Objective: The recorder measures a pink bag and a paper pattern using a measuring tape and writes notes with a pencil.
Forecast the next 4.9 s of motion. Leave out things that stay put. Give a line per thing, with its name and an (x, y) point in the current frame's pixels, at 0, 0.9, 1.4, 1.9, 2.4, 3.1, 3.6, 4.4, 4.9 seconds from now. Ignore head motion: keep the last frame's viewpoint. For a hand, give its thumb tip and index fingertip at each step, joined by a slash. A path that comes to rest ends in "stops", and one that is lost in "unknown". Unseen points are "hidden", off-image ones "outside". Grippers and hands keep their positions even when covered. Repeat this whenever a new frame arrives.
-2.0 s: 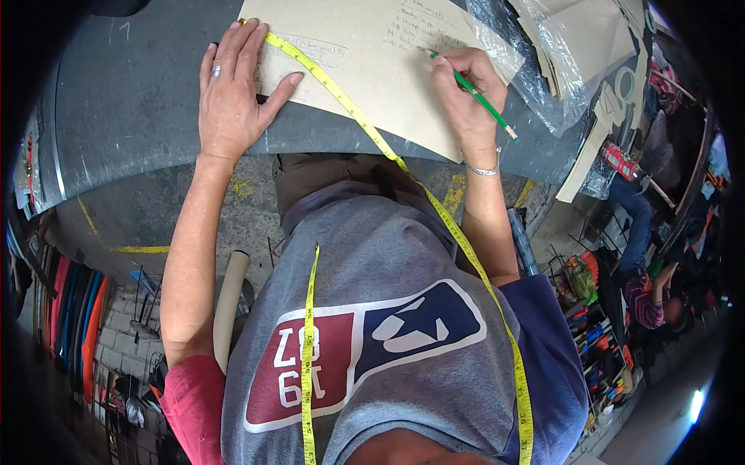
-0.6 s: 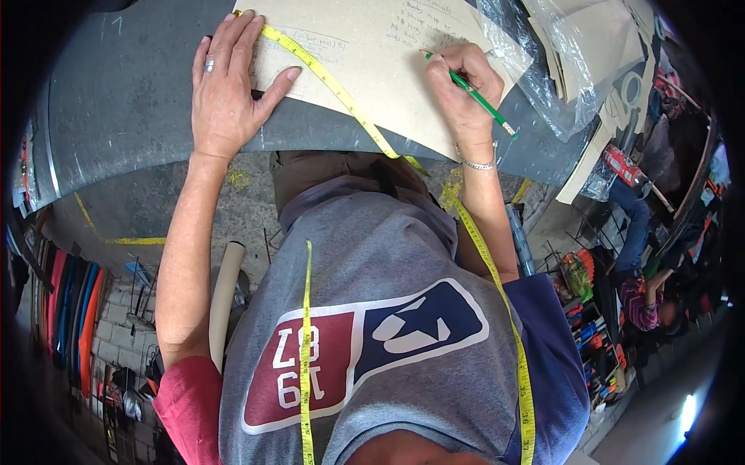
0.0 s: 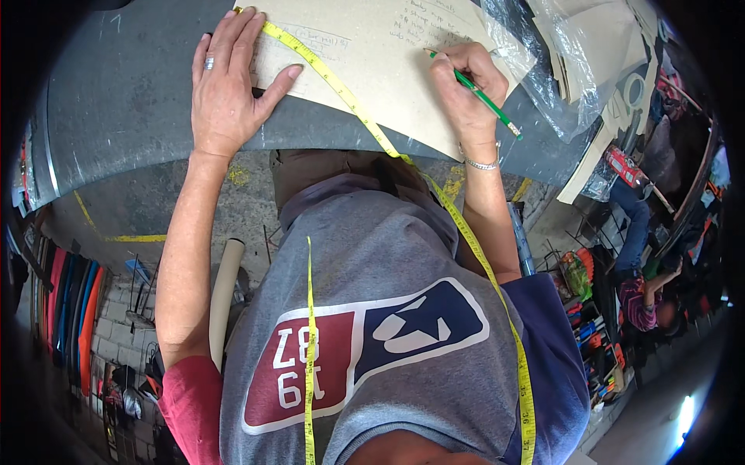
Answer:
green pencil: (475, 92) (465, 67) (496, 67) (513, 71) (503, 58) (464, 24) (468, 26) (426, 11) (441, 18)
right hand: (443, 60)/(452, 69) (468, 43)/(468, 12) (495, 73)/(484, 52) (484, 69)/(486, 52) (469, 54)/(480, 26) (441, 34)/(437, 20) (439, 37)/(436, 27) (425, 23)/(423, 17) (428, 33)/(427, 27)

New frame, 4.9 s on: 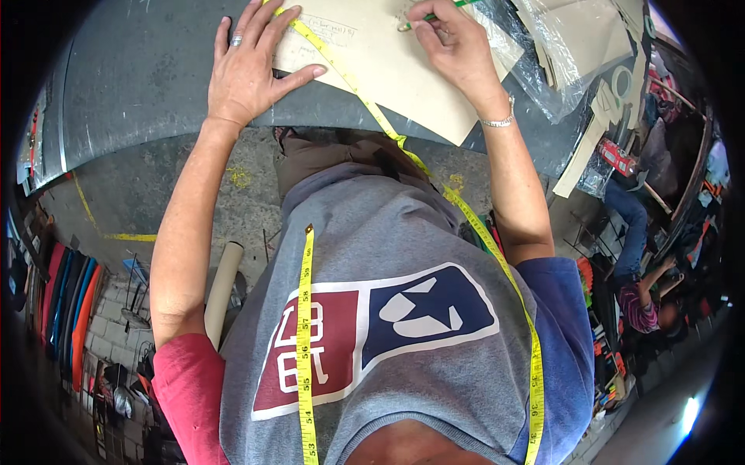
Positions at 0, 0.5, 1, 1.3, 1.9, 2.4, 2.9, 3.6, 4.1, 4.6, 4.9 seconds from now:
green pencil: (435, 14) (438, 21) (468, 38) (384, 113) (433, 85) (450, 61) (446, 61) (451, 61) (452, 62) (455, 64) (463, 63)
yellow measuring tape: hidden (354, 90) (355, 90) (352, 82) (367, 100) (355, 89) (354, 87) hidden hidden (357, 92) (355, 90)
right hand: (424, 27)/(423, 22) (435, 28)/(433, 25) (446, 43)/(450, 37) (375, 93)/(374, 62) (440, 58)/(388, 70) (417, 33)/(428, 35) (413, 34)/(420, 37) (420, 37)/(425, 41) (423, 40)/(439, 52) (425, 40)/(445, 53) (427, 40)/(431, 45)

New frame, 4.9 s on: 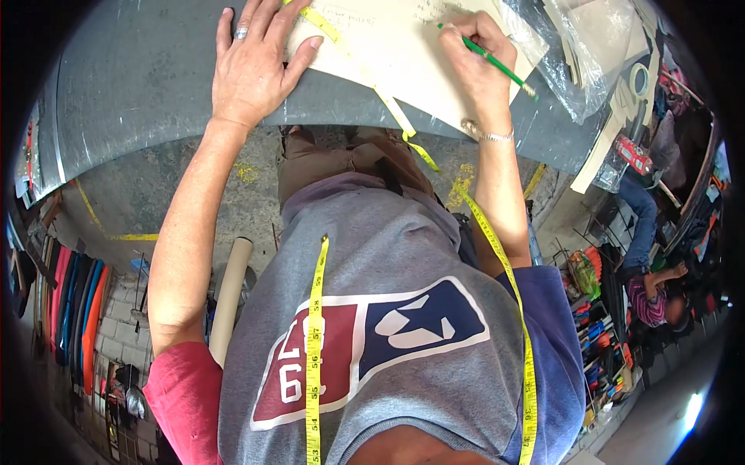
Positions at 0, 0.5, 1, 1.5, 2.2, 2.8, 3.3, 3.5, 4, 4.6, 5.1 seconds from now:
green pencil: (488, 58) (488, 65) (496, 70) (494, 69) (501, 78) (500, 79) (499, 79) (501, 80) (499, 80) (503, 81) (507, 84)
right hand: (449, 32)/(454, 37) (455, 36)/(463, 45) (461, 38)/(467, 46) (464, 39)/(471, 48) (473, 47)/(479, 57) (473, 47)/(478, 55) (472, 47)/(478, 56) (471, 46)/(478, 57) (472, 47)/(478, 55) (474, 47)/(480, 56) (476, 51)/(483, 59)

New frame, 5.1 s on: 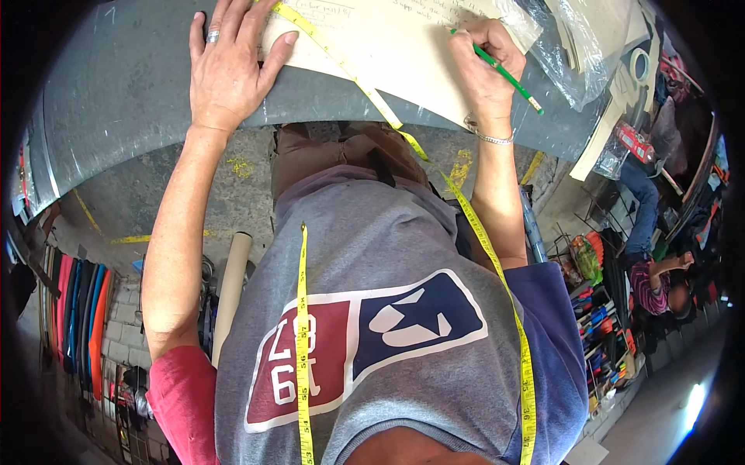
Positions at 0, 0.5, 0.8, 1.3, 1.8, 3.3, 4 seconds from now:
green pencil: (497, 67) (500, 74) (494, 77) (510, 78) (337, 27) (424, 64) outside
yellow measuring tape: hidden hidden (366, 93) (367, 94) (348, 76) (361, 33) outside
right hand: (463, 34)/(470, 41) (469, 39)/(476, 48) (467, 42)/(474, 52) (475, 42)/(478, 50) (349, 33)/(343, 15) (390, 70)/(393, 73) (390, 4)/(401, 8)

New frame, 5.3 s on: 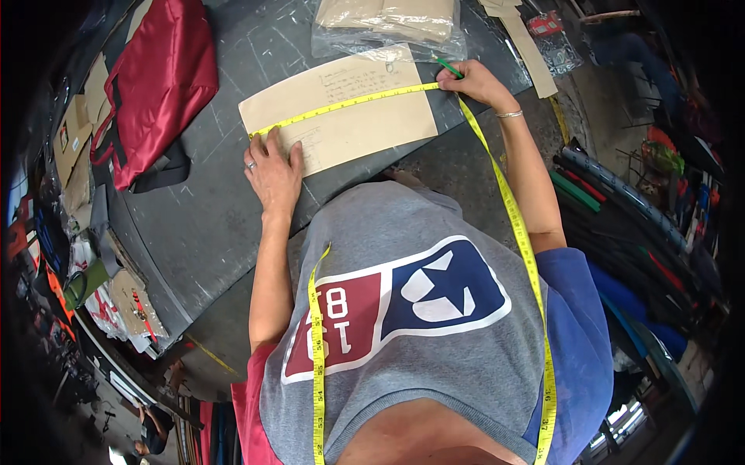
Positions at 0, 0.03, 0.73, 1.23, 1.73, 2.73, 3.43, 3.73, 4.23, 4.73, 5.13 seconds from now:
green pencil: (448, 67) (447, 68) (428, 67) (424, 67) (434, 69) (322, 103) (406, 33) (300, 42) (251, 76) (158, 121) (213, 133)
yellow measuring tape: (372, 98) (373, 98) (365, 99) (362, 101) (381, 99) (313, 115) (440, 107) (410, 141) (254, 81) (191, 156) (237, 149)
pink bag with black strap: (161, 91) (161, 91) (161, 91) (161, 91) (161, 91) (134, 96) (277, 161) (265, 170) (263, 173) (262, 177) (251, 179)
left hand: (301, 147)/(275, 129) (301, 147)/(275, 129) (312, 133)/(268, 123) (311, 132)/(269, 126) (364, 125)/(348, 100) (150, 91)/(156, 86) (233, 232)/(231, 226) (185, 190)/(182, 199) (196, 160)/(170, 168) (190, 171)/(179, 168) (193, 163)/(184, 161)
right hand: (443, 86)/(445, 83) (443, 85)/(445, 82) (427, 83)/(435, 79) (428, 84)/(435, 80) (430, 85)/(441, 78) (333, 112)/(333, 104) (395, 43)/(402, 48) (285, 63)/(300, 58) (265, 89)/(257, 70) (160, 149)/(170, 142) (220, 139)/(222, 126)

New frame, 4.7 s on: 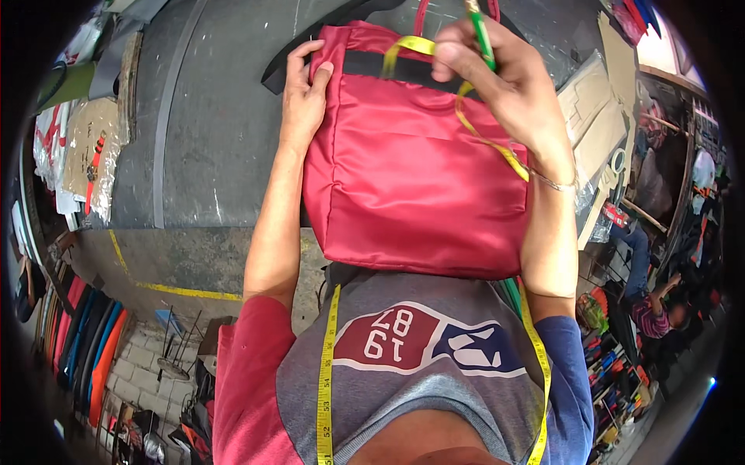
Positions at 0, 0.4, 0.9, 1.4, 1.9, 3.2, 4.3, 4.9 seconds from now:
green pencil: (481, 33) (417, 69) (368, 64) (368, 43) (380, 38) (436, 62) (444, 58) (517, 80)
yellow measuring tape: (461, 107) (426, 111) (368, 73) (427, 122) (428, 122) (401, 71) (469, 144) (477, 84)
left hand: (333, 62)/(320, 43) (349, 59)/(330, 43) (347, 61)/(333, 43) (344, 64)/(334, 45) (349, 64)/(334, 45) (348, 61)/(336, 44) (427, 74)/(435, 32) (416, 70)/(420, 55)
right hand: (442, 48)/(437, 49) (421, 85)/(432, 76) (392, 74)/(393, 63) (363, 67)/(377, 66) (372, 70)/(389, 65) (423, 77)/(435, 80) (445, 79)/(458, 78) (503, 93)/(504, 91)

